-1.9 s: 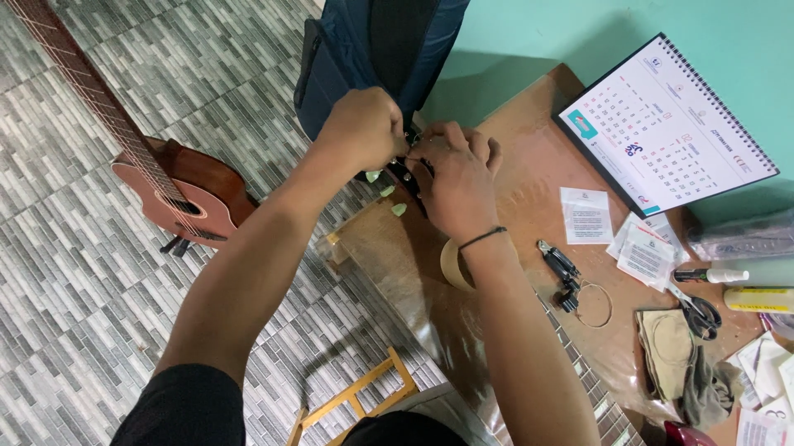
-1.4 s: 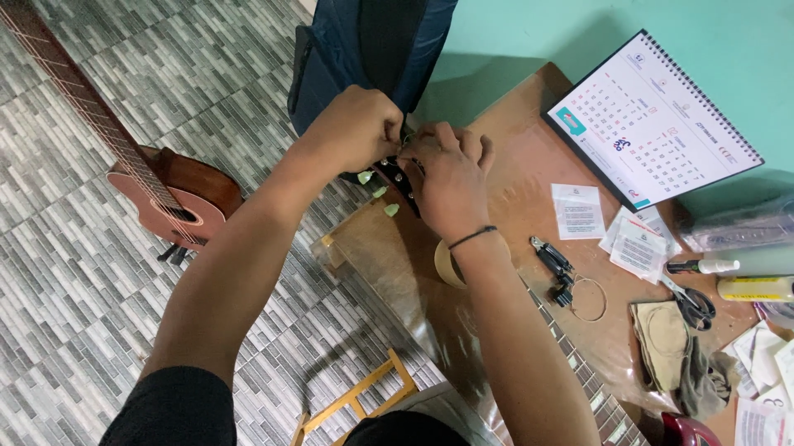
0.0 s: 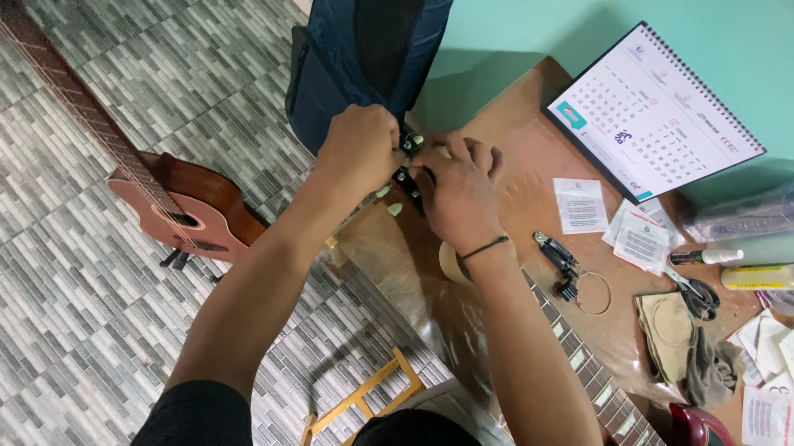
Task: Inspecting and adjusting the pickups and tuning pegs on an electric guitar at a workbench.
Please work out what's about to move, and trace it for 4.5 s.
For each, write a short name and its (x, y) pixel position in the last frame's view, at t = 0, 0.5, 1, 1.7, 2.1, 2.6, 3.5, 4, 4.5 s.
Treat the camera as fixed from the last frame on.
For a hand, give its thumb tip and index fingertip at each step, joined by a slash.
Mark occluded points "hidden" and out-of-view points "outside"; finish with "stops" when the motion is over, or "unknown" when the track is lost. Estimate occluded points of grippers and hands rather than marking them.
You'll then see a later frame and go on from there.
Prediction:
thin metal guitar string: hidden hidden (431, 194) (419, 164) (414, 166) (429, 169) (435, 195) stops
left hand: (403, 149)/(388, 158) (403, 168)/(397, 165) (397, 169)/(398, 166) (395, 168)/(391, 169) (392, 166)/(387, 173) (395, 168)/(386, 173) (402, 155)/(392, 162) (400, 168)/(399, 165) (396, 165)/(398, 164)
right hand: (419, 174)/(419, 173) (419, 160)/(420, 159) (432, 184)/(434, 171) (416, 155)/(417, 146) (408, 165)/(412, 156) (440, 166)/(446, 164) (435, 191)/(435, 175) (436, 194)/(434, 181) (406, 167)/(412, 158)

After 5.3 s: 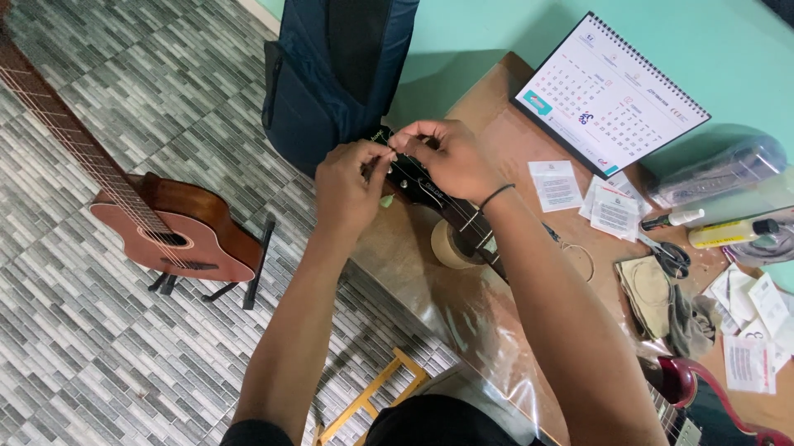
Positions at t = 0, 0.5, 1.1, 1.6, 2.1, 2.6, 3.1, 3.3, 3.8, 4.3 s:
thin metal guitar string: (414, 177) (389, 156) (390, 161) (400, 172) (406, 174) (416, 180) (402, 166) (394, 159) (389, 157) (417, 183)
left hand: (390, 154)/(389, 153) (387, 147)/(384, 147) (360, 152)/(369, 147) (371, 154)/(375, 152) (385, 163)/(380, 160) (390, 159)/(385, 162) (391, 164)/(387, 164) (386, 152)/(384, 157) (376, 144)/(375, 147) (361, 181)/(352, 165)
right hand: (399, 139)/(393, 143) (382, 156)/(383, 149) (388, 154)/(386, 153) (388, 152)/(388, 153) (394, 151)/(396, 148) (426, 183)/(431, 178) (402, 164)/(408, 161) (393, 161)/(395, 154) (377, 158)/(380, 151) (379, 152)/(380, 155)

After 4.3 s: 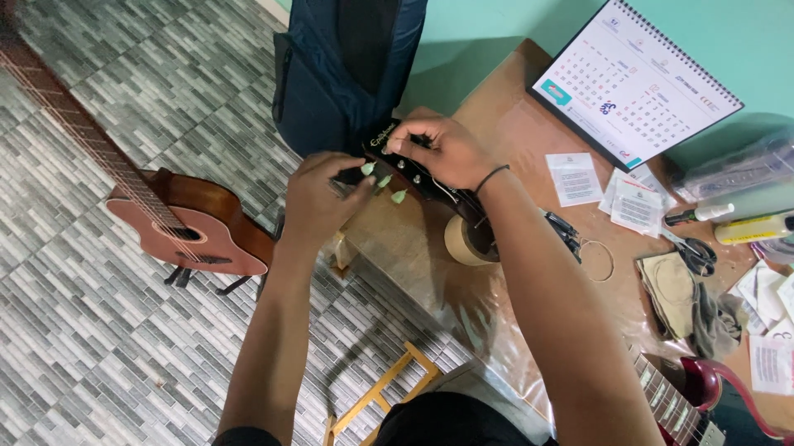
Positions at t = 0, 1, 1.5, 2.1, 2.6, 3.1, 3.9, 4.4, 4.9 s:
left hand: (371, 175)/(362, 160) (364, 175)/(356, 167) (374, 169)/(358, 172) (370, 165)/(363, 171) (371, 173)/(360, 172) (364, 163)/(361, 177) (381, 149)/(380, 150) (379, 158)/(377, 154) (387, 167)/(382, 149)

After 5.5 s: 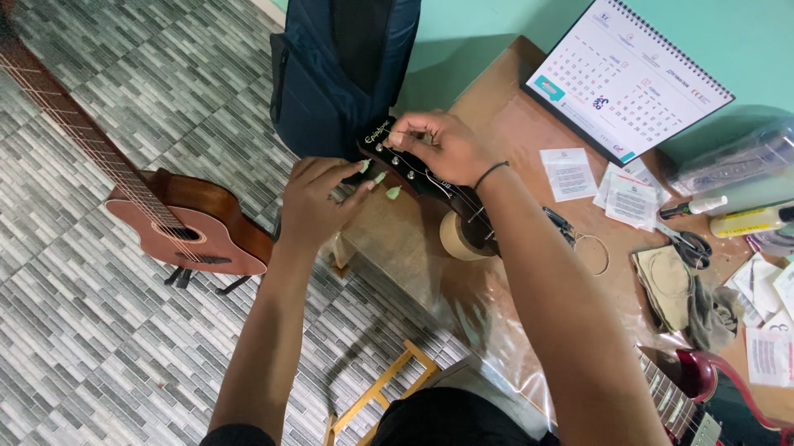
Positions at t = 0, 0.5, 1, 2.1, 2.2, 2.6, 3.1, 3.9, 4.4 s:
left hand: (373, 182)/(359, 162) (366, 170)/(358, 173) (362, 169)/(359, 177) (364, 169)/(358, 172) (358, 163)/(363, 180) (364, 163)/(360, 170) (359, 159)/(365, 180) (364, 164)/(361, 178) (359, 161)/(367, 182)

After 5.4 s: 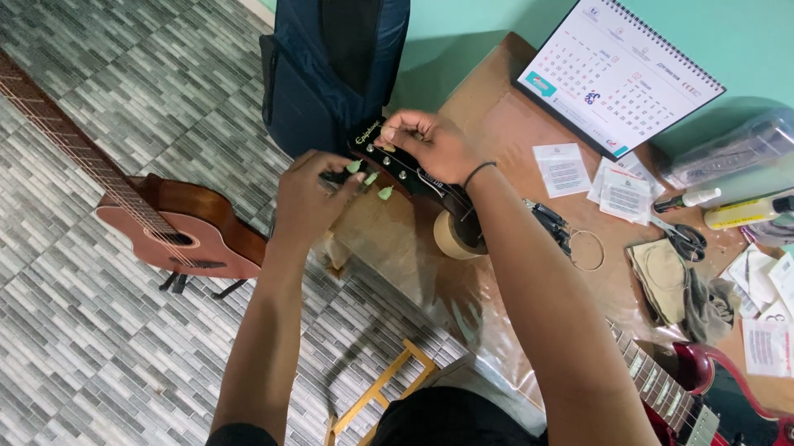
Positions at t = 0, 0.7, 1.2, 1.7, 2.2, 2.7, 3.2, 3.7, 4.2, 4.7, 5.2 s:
left hand: (359, 168)/(348, 163) (349, 158)/(353, 180) (358, 172)/(353, 164) (359, 168)/(349, 171) (360, 167)/(354, 171) (357, 169)/(350, 167) (351, 162)/(355, 172) (354, 162)/(352, 168) (352, 159)/(356, 177) (358, 165)/(345, 177) (370, 149)/(362, 141)

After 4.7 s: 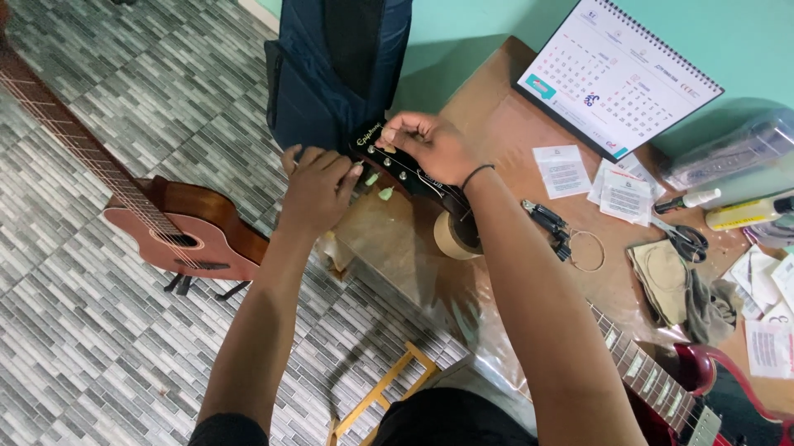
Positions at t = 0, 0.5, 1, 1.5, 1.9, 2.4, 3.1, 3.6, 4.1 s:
thin metal guitar string: (411, 170) (412, 169) (422, 174) (459, 201) (490, 236) (556, 300) (557, 305) (571, 313) (574, 305)
left hand: (359, 166)/(347, 179) (371, 151)/(363, 143) (388, 145)/(383, 149) (386, 146)/(382, 150) (386, 148)/(385, 149) (392, 141)/(391, 140) (422, 164)/(424, 149) (479, 213)/(469, 178) (643, 401)/(655, 379)
right hand: (384, 130)/(379, 138) (383, 131)/(383, 136) (419, 155)/(421, 145) (513, 237)/(516, 231) (543, 279)/(547, 264) (656, 424)/(669, 407) (546, 350)/(563, 312) (585, 365)/(600, 341) (669, 426)/(689, 429)

